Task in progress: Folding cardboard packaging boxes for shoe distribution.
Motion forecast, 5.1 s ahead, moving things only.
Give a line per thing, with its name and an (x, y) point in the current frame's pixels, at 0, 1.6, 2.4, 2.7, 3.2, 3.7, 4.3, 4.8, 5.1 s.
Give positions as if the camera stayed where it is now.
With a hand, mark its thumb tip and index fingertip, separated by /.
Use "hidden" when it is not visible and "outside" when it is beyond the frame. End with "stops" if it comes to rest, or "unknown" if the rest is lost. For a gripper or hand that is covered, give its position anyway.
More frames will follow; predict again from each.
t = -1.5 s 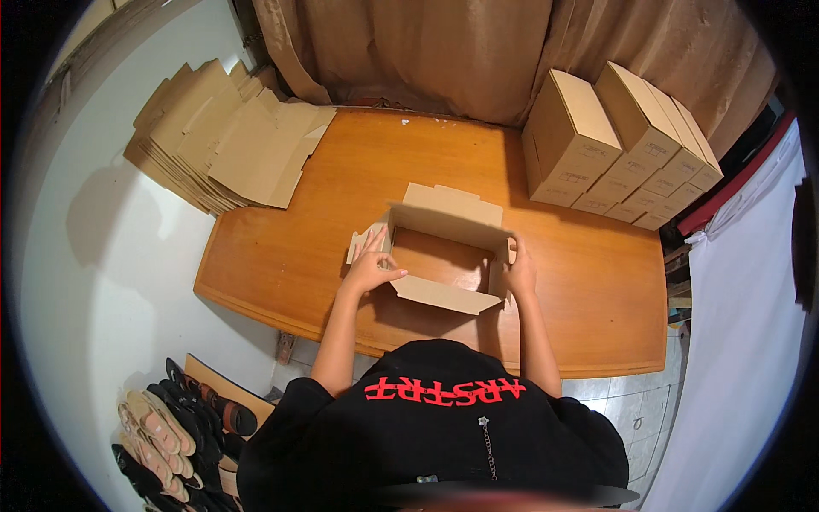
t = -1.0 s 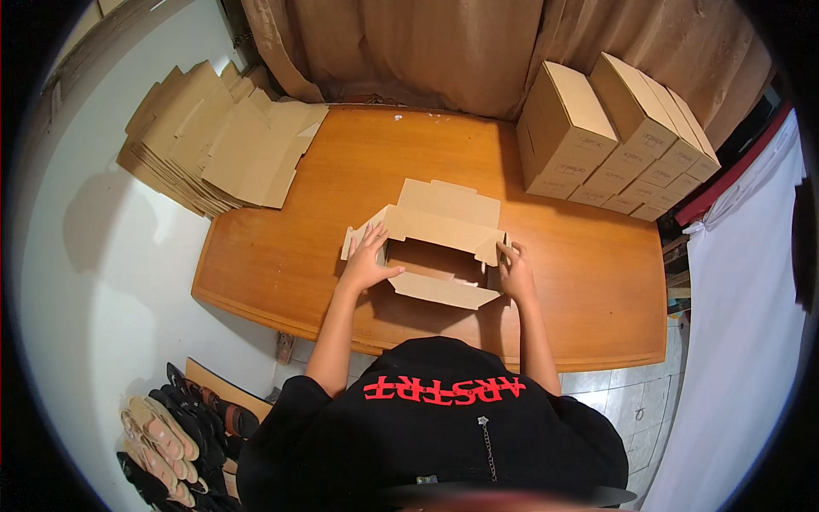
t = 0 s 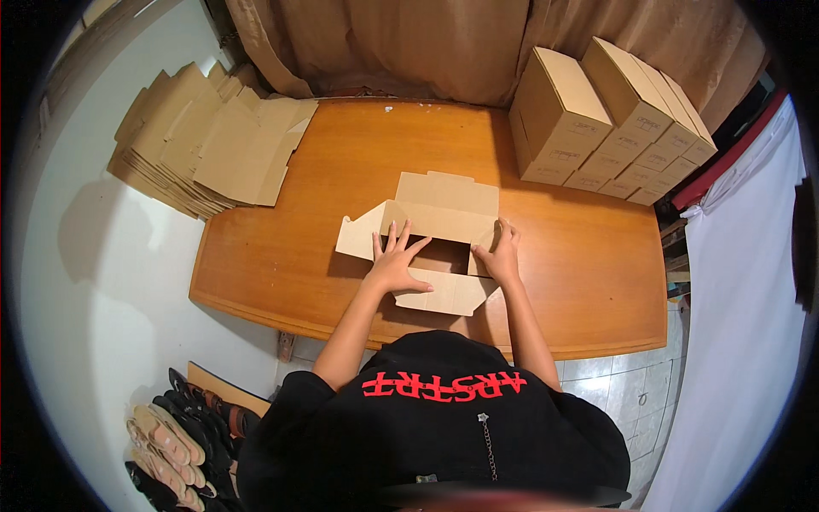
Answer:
brown cardboard shoe box: (442, 246) (439, 238) (441, 234) (441, 234) (437, 235) (419, 183) (426, 226) (436, 231) (434, 231)
left hand: (429, 295)/(427, 242) (426, 264)/(411, 239) (407, 234)/(383, 213) (407, 240)/(382, 215) (389, 241)/(380, 245) (432, 238)/(404, 203) (458, 280)/(449, 257) (393, 273)/(385, 262) (379, 266)/(377, 264)
right hand: (477, 247)/(500, 220) (465, 245)/(498, 214) (472, 234)/(500, 213) (468, 245)/(501, 213) (473, 232)/(503, 211) (480, 207)/(488, 193) (482, 233)/(495, 229) (489, 241)/(498, 230) (484, 207)/(504, 199)

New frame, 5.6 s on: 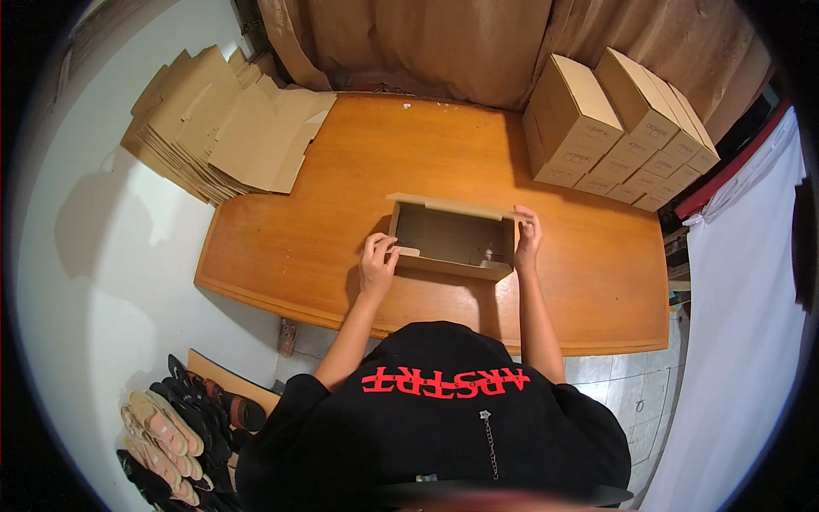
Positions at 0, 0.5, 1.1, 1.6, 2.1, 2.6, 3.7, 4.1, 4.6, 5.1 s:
brown cardboard shoe box: (453, 238) (453, 232) (456, 228) (456, 225) (441, 209) (435, 204) (598, 80) stops
left hand: (398, 250)/(393, 244) (418, 261)/(384, 232) (425, 253)/(413, 238) (428, 248)/(412, 235) (407, 218)/(376, 211) (463, 253)/(429, 243) (587, 113)/(578, 75) (562, 131)/(558, 95) (426, 246)/(414, 227) (324, 221)/(296, 211)
right hand: (525, 222)/(516, 213) (483, 264)/(494, 249) (484, 259)/(494, 249) (482, 259)/(492, 252) (484, 239)/(498, 213) (476, 240)/(492, 208) (600, 123)/(625, 116) (578, 145)/(600, 134) (435, 238)/(443, 221) (376, 246)/(378, 218)

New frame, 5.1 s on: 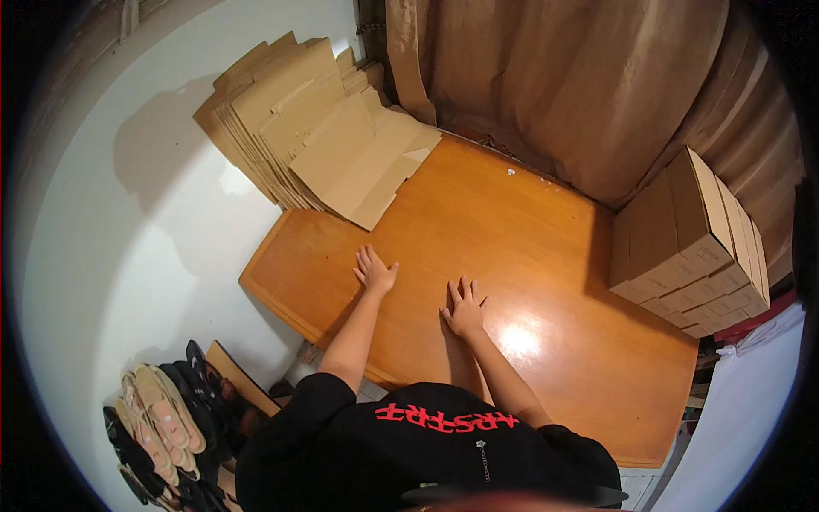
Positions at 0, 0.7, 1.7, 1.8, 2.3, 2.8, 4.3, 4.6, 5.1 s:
brown cardboard shoe box: (362, 161) (362, 159) (496, 292) (503, 297) (518, 322) (523, 324) (525, 340) stops
left hand: (397, 267)/(370, 245) (358, 216)/(353, 209) (437, 243)/(432, 243) (453, 250)/(443, 237) (446, 300)/(450, 262) (481, 332)/(453, 287) (489, 364)/(494, 319) (489, 365)/(491, 320) (489, 359)/(486, 319)
right hand: (443, 312)/(454, 284) (440, 301)/(453, 273) (569, 311)/(572, 312) (578, 315)/(579, 316) (587, 340)/(590, 334) (579, 343)/(590, 336) (598, 357)/(593, 348) (557, 342)/(580, 324) (549, 344)/(578, 323)

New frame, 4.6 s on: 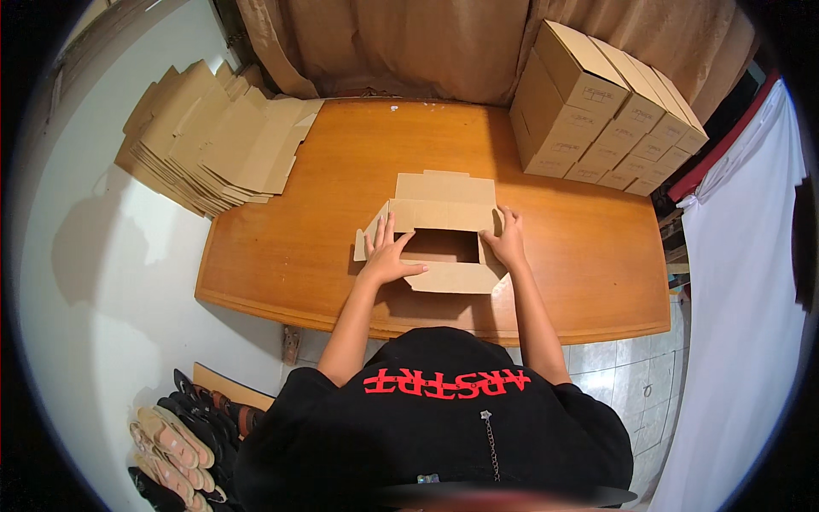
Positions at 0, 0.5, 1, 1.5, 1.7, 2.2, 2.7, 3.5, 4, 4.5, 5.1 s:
brown cardboard shoe box: (445, 238) (443, 238) (444, 235) (444, 234) (444, 231) (447, 228) (446, 229) (406, 194) (420, 226) (418, 225) (424, 218)
left hand: (425, 275)/(411, 235) (422, 269)/(406, 236) (396, 238)/(383, 213) (430, 270)/(419, 243) (421, 292)/(421, 255) (415, 233)/(395, 212) (412, 238)/(384, 220) (432, 250)/(436, 221) (403, 251)/(388, 231) (383, 251)/(369, 234) (396, 245)/(366, 225)
right hand: (485, 232)/(500, 207) (479, 238)/(499, 208) (474, 237)/(504, 204) (472, 236)/(504, 204) (477, 224)/(505, 205) (480, 231)/(499, 209) (479, 233)/(504, 210) (472, 197)/(473, 194) (469, 226)/(479, 218) (458, 242)/(474, 216) (452, 247)/(463, 226)

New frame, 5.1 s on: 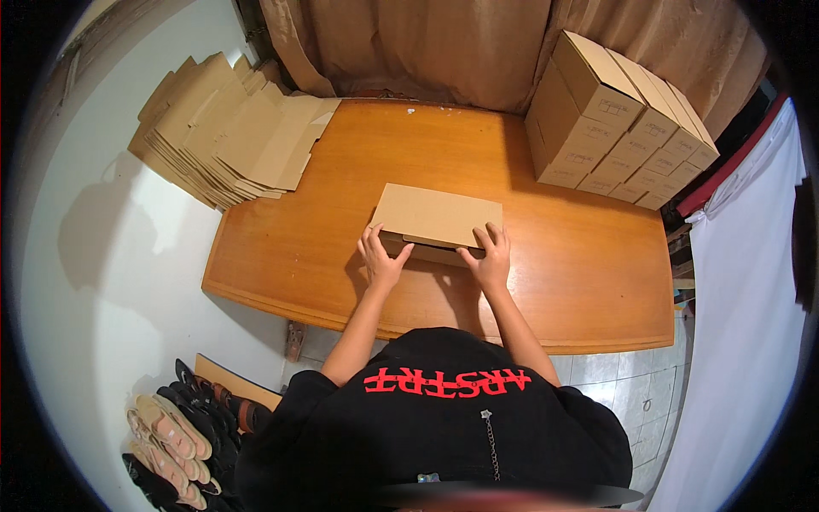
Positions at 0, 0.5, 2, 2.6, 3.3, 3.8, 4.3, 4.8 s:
brown cardboard shoe box: (438, 221) (440, 221) (510, 141) (514, 137) stops
brown cardboard shoe box: (274, 140) (274, 140) (274, 140) (274, 140) (274, 140) (273, 145) (276, 137) (380, 170)
left hand: (409, 247)/(379, 225) (413, 241)/(391, 223) (500, 176)/(492, 146) (503, 176)/(491, 149) (349, 237)/(334, 220) (300, 200)/(284, 186) (273, 176)/(274, 176) (294, 180)/(302, 179)
right hand: (464, 252)/(477, 232) (465, 257)/(473, 238) (514, 193)/(530, 172) (511, 203)/(527, 179) (388, 245)/(389, 219) (351, 230)/(348, 205) (356, 224)/(358, 200) (459, 163)/(493, 144)

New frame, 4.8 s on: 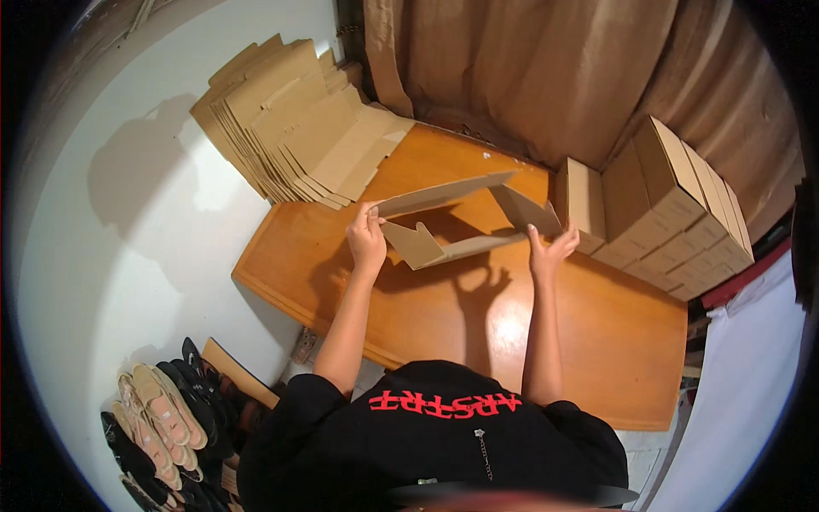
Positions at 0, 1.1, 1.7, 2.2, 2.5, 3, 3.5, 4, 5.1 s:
brown cardboard shoe box: (463, 220) (510, 293) (502, 291) (504, 294) (505, 299) (506, 307) (505, 305) (511, 306) (505, 309)
left hand: (373, 205)/(379, 205) (479, 286)/(454, 238) (424, 276)/(423, 254) (464, 293)/(424, 260) (453, 322)/(431, 262) (456, 326)/(434, 265) (459, 321)/(454, 270) (481, 341)/(484, 296) (471, 322)/(465, 288)
right hand: (534, 230)/(569, 219) (574, 329)/(581, 318) (546, 320)/(570, 314) (553, 320)/(565, 309) (553, 318)/(565, 298) (555, 316)/(565, 287) (547, 330)/(553, 303) (576, 329)/(575, 323) (522, 315)/(559, 290)

